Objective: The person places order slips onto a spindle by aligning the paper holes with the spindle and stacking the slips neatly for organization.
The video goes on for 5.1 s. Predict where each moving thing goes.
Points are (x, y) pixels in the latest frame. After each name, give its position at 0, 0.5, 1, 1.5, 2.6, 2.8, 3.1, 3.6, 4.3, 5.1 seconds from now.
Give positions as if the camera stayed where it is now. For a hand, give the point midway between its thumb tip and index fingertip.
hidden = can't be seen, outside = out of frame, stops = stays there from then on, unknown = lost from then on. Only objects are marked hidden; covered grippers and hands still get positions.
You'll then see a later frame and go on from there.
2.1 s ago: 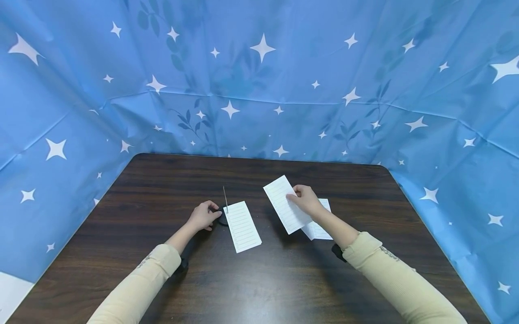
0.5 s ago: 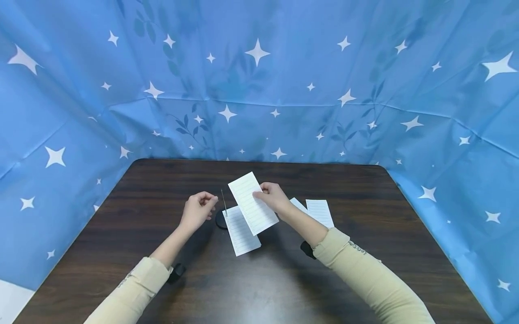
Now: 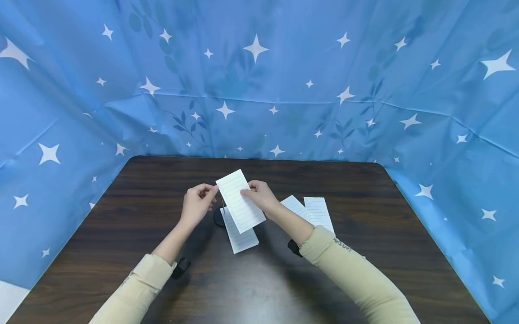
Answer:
white lined order slip: (240, 201) (235, 199) (236, 199) (236, 199) (235, 204) (235, 209) (236, 211) (236, 214) (237, 221) (239, 225)
left hand: (221, 190) (222, 186) (222, 186) (223, 186) (223, 190) (223, 194) (223, 197) (222, 199) (222, 206) (223, 212)
right hand: (245, 192) (241, 190) (241, 191) (241, 191) (241, 197) (242, 201) (246, 205) (249, 210) (250, 217) (252, 223)

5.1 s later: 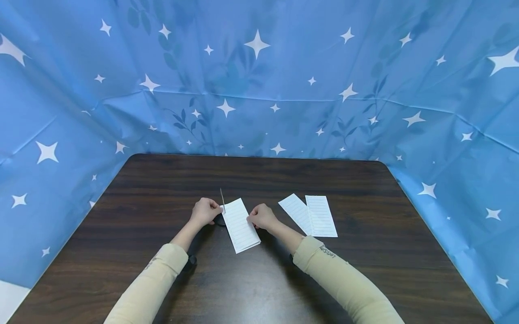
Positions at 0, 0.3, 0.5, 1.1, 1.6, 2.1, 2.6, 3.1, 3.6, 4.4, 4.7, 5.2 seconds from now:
right hand: (253, 222) (254, 223) (255, 224) (256, 223) (254, 220) (254, 216) (262, 210) (284, 201) (309, 197) (325, 202) (330, 205) (332, 210)

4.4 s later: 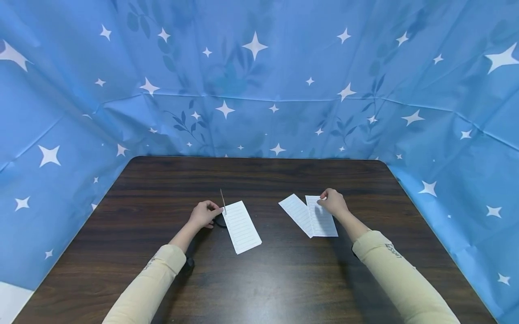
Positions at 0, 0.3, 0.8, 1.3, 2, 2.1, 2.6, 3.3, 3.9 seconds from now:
white lined order slip: (321, 216) (321, 216) (321, 216) (320, 217) (324, 216) (324, 215) (325, 211) (321, 203) (313, 202)
right hand: (325, 202) (329, 205) (332, 210) (331, 215) (331, 216) (331, 215) (334, 207) (329, 199) (322, 199)

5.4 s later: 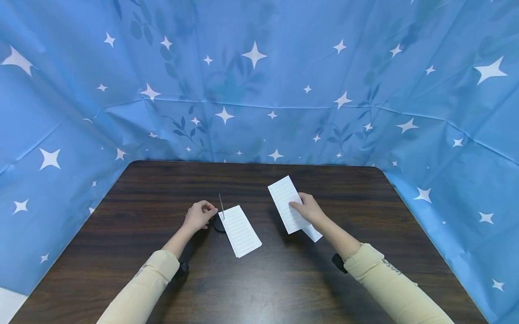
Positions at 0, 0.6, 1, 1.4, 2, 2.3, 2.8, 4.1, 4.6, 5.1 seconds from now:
white lined order slip: (289, 204) (272, 205) (262, 206) (250, 206) (237, 205) (236, 206) (236, 206) (238, 207) (238, 212) (239, 221)
left hand: (218, 211) (216, 206) (217, 206) (217, 207) (216, 192) (221, 191) (223, 192) (224, 192) (224, 198) (224, 206)
right hand: (295, 202) (278, 203) (265, 204) (254, 204) (242, 203) (240, 204) (240, 203) (242, 205) (244, 212) (250, 224)

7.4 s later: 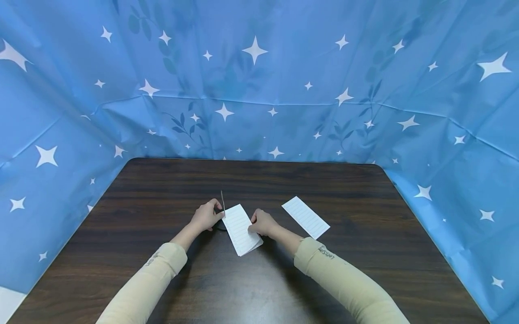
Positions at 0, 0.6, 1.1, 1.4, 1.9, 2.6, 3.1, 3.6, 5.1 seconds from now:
left hand: (225, 213) (226, 212) (225, 214) (226, 218) (229, 224) (230, 223) (226, 216) stops
right hand: (255, 228) (254, 224) (251, 226) (251, 224) (251, 225) (252, 224) (259, 220) (271, 215) (313, 214)

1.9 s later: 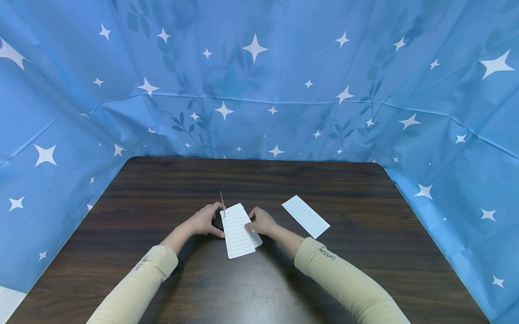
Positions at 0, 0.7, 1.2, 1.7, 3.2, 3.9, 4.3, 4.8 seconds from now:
left hand: (228, 223) (230, 222) (225, 215) stops
right hand: (251, 224) (252, 223) (259, 219) (271, 215) (313, 213) (315, 220) stops

